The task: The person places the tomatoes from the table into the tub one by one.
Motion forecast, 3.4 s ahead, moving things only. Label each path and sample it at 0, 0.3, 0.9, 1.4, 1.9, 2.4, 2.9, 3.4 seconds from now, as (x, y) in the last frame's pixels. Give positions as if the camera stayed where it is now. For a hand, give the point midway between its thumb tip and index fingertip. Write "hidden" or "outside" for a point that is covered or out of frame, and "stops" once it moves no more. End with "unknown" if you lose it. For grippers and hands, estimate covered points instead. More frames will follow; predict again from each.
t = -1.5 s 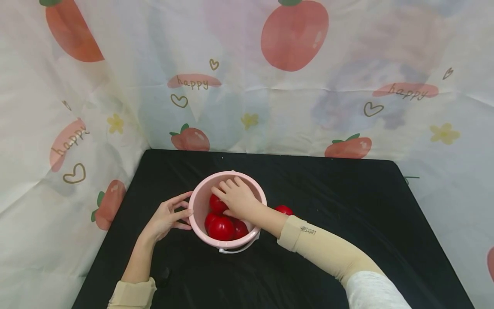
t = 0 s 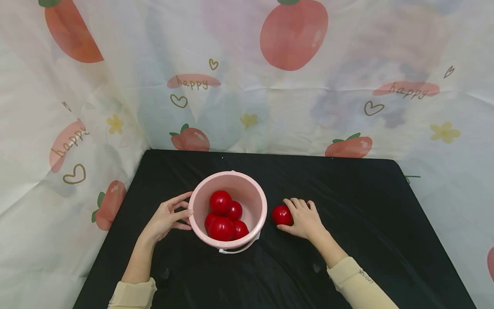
red tomato: (282, 215) (282, 216) (281, 213) (277, 184) (249, 186) (235, 202) (235, 208) (239, 213)
right hand: (290, 213) (291, 217) (290, 212) (286, 185) (260, 186) (246, 202) (246, 209) (249, 212)

